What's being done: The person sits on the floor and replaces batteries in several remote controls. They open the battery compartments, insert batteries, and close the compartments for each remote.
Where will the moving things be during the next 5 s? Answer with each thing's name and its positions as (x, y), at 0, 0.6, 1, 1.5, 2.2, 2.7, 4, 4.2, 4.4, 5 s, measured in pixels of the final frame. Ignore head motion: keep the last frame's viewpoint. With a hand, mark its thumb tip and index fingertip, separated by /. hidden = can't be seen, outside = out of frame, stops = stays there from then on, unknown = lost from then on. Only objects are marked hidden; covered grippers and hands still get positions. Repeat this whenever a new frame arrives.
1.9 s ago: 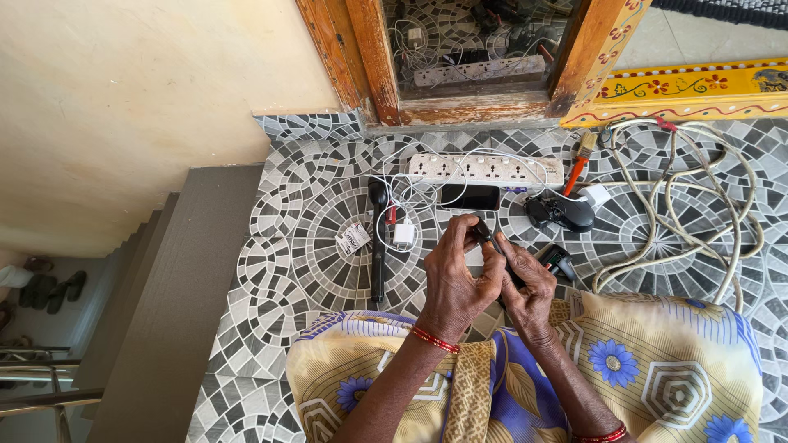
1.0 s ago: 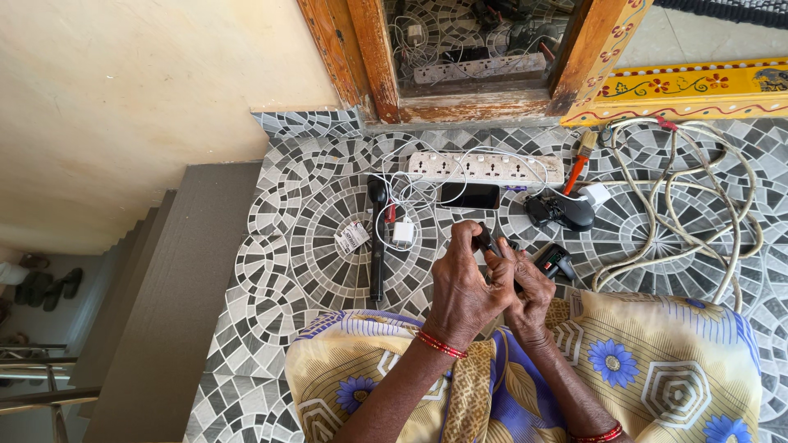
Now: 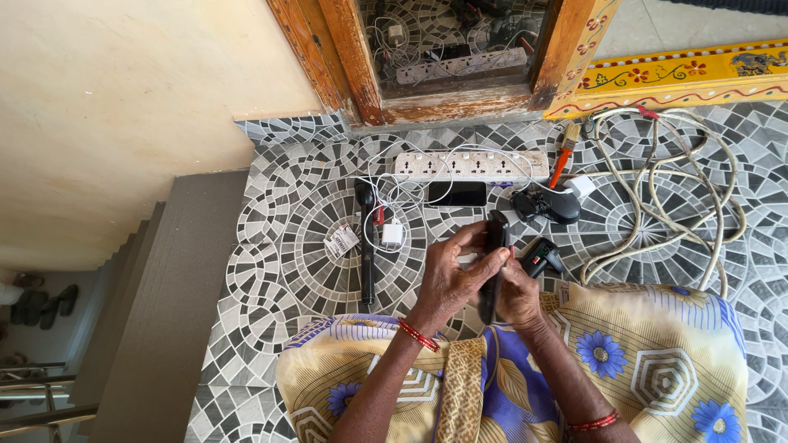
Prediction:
black remote control: (492, 266) (491, 249) (502, 246) (503, 256) (499, 251) (490, 268) (501, 242) (500, 255) (495, 263) (500, 252)
left hand: (503, 256)/(493, 226) (499, 261)/(499, 221) (505, 259)/(503, 235) (508, 270)/(503, 242) (505, 264)/(499, 238) (477, 244)/(497, 249) (511, 265)/(510, 245) (502, 258)/(514, 259) (490, 252)/(511, 266) (510, 260)/(501, 234)
right hand: (509, 267)/(489, 254) (507, 256)/(514, 213) (511, 254)/(524, 215) (518, 269)/(522, 230) (514, 260)/(516, 224) (509, 257)/(511, 211) (510, 255)/(534, 200) (552, 221)/(544, 191) (532, 229)/(515, 200) (513, 247)/(520, 209)

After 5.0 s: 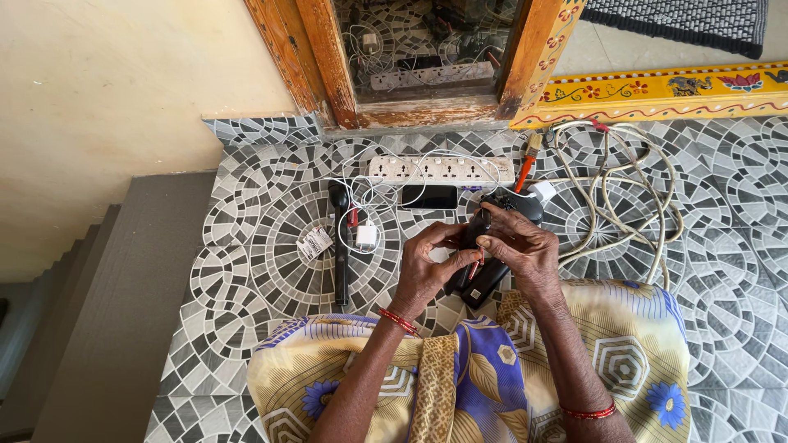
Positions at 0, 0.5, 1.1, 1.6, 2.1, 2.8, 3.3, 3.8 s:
black remote control: (470, 249) (470, 257) (470, 260) (470, 261) (478, 260) (468, 274) (471, 273) (463, 256)
left hand: (479, 256)/(471, 232) (479, 266)/(472, 243) (480, 267)/(466, 247) (480, 267)/(466, 249) (487, 271)/(466, 250) (482, 266)/(479, 217) (480, 264)/(476, 220) (465, 248)/(468, 245)
right hand: (482, 244)/(488, 208) (481, 252)/(484, 214) (480, 258)/(481, 222) (485, 256)/(485, 221) (485, 257)/(484, 222) (485, 244)/(483, 220) (484, 243)/(482, 222) (501, 222)/(488, 200)

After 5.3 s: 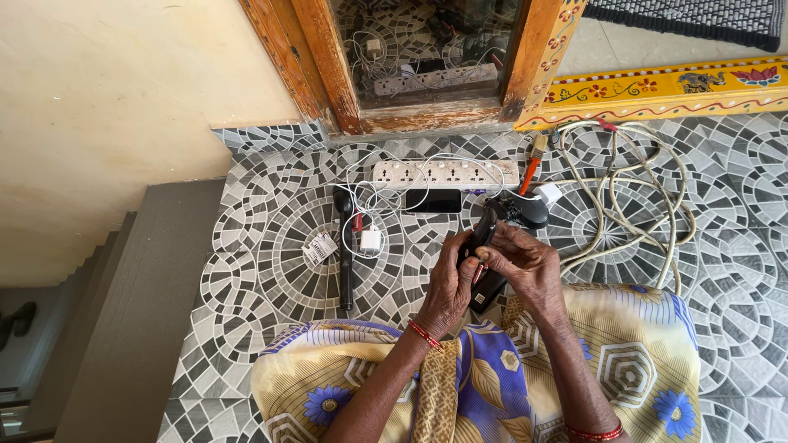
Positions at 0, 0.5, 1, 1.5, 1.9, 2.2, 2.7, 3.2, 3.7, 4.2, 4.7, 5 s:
black remote control: (478, 240) (476, 242) (475, 249) (468, 273) (471, 257) (462, 256) (461, 259) (456, 262) (458, 262) (450, 267) (449, 282) (452, 290)
left hand: (474, 257)/(472, 230) (468, 255)/(473, 230) (466, 258)/(474, 227) (447, 251)/(468, 255) (445, 240)/(447, 233) (459, 250)/(459, 225) (460, 259)/(460, 234) (459, 273)/(455, 243) (461, 273)/(453, 248) (456, 270)/(442, 248) (449, 265)/(440, 238) (453, 266)/(452, 245)
right hand: (484, 255)/(493, 222) (480, 263)/(488, 226) (470, 269)/(488, 233) (471, 272)/(460, 248) (464, 262)/(471, 230) (459, 266)/(468, 231) (456, 269)/(466, 237) (455, 279)/(461, 246) (457, 279)/(461, 249) (454, 281)/(454, 255) (446, 289)/(451, 255) (447, 293)/(444, 273)

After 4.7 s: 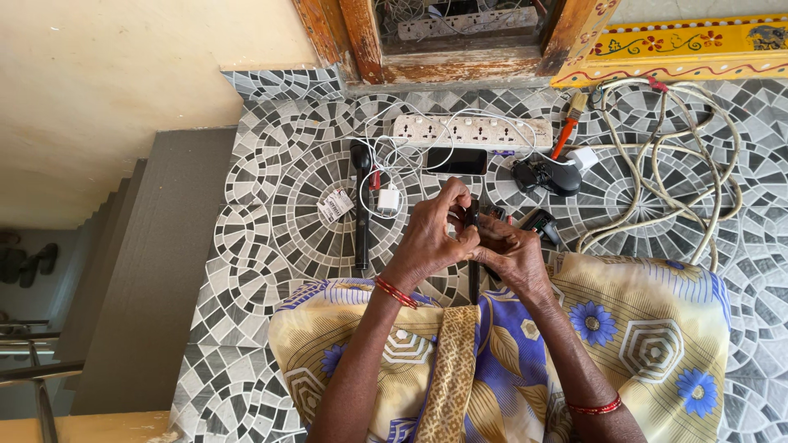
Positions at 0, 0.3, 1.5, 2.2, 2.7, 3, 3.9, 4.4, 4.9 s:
black remote control: (473, 246) (475, 255) (472, 243) (503, 251) (506, 249) (494, 239) (492, 245) (497, 280) (480, 241)
left hand: (475, 228)/(468, 199) (479, 229)/(479, 208) (475, 231)/(471, 213) (486, 238)/(487, 215) (472, 240)/(487, 230) (480, 253)/(478, 220) (496, 263)/(493, 217) (493, 260)/(477, 230) (493, 252)/(469, 250)
right hand: (469, 253)/(474, 219) (469, 257)/(466, 237) (470, 255)/(469, 222) (496, 238)/(482, 219) (487, 266)/(484, 219) (496, 259)/(488, 225) (497, 264)/(497, 225) (505, 242)/(490, 220) (501, 225)/(485, 198)

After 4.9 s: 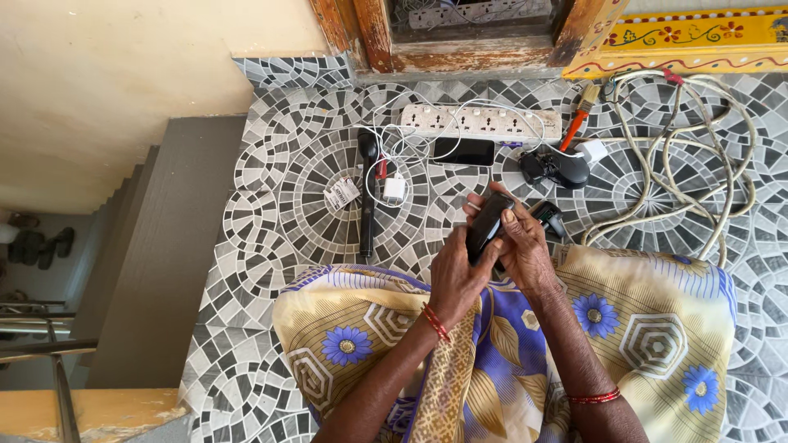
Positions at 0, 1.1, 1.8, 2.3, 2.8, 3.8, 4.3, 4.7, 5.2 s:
black remote control: (486, 229) (488, 229) (485, 229) (484, 227) (491, 231) (492, 242) (488, 245) stops
left hand: (500, 241)/(475, 238) (498, 247)/(474, 218) (496, 249)/(476, 231) (498, 244)/(481, 224) (498, 252)/(479, 227) (486, 256)/(472, 235) (494, 275)/(471, 232) (490, 271)/(478, 238) (486, 267)/(482, 238)
right hand: (508, 213)/(493, 187) (490, 230)/(496, 195) (486, 235)/(498, 201) (486, 230)/(499, 195) (491, 237)/(502, 203) (497, 264)/(515, 219) (499, 264)/(503, 219) stops

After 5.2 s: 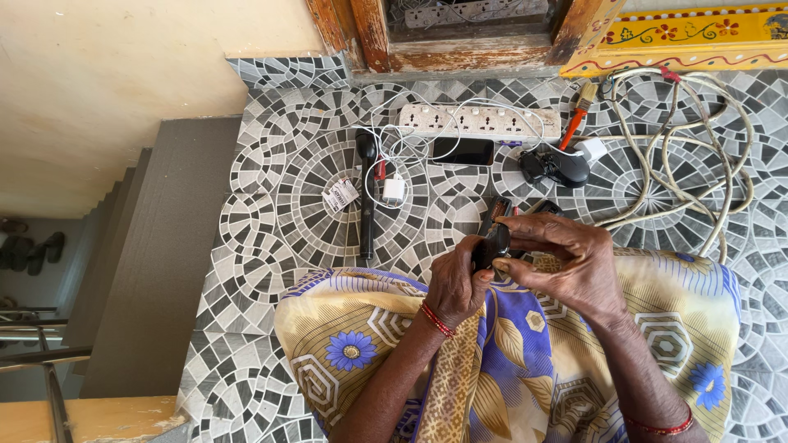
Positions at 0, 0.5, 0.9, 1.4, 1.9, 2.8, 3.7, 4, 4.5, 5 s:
black remote control: (490, 247) (493, 248) (491, 247) (491, 245) (476, 256) (464, 186) (451, 220) (455, 231) (451, 229) (440, 223)
left hand: (490, 269)/(484, 239) (491, 268)/(489, 243) (489, 267)/(488, 242) (489, 267)/(486, 243) (449, 224)/(498, 248) (463, 188)/(459, 153) (451, 182)/(440, 168) (449, 196)/(440, 184) (441, 197)/(440, 210) (421, 223)/(424, 230)
right hand: (507, 268)/(510, 221) (510, 267)/(509, 222) (510, 266)/(511, 218) (511, 262)/(508, 217) (496, 260)/(488, 226) (464, 202)/(474, 173) (452, 212)/(443, 211) (459, 214)/(444, 216) (450, 224)/(448, 209) (428, 240)/(450, 216)

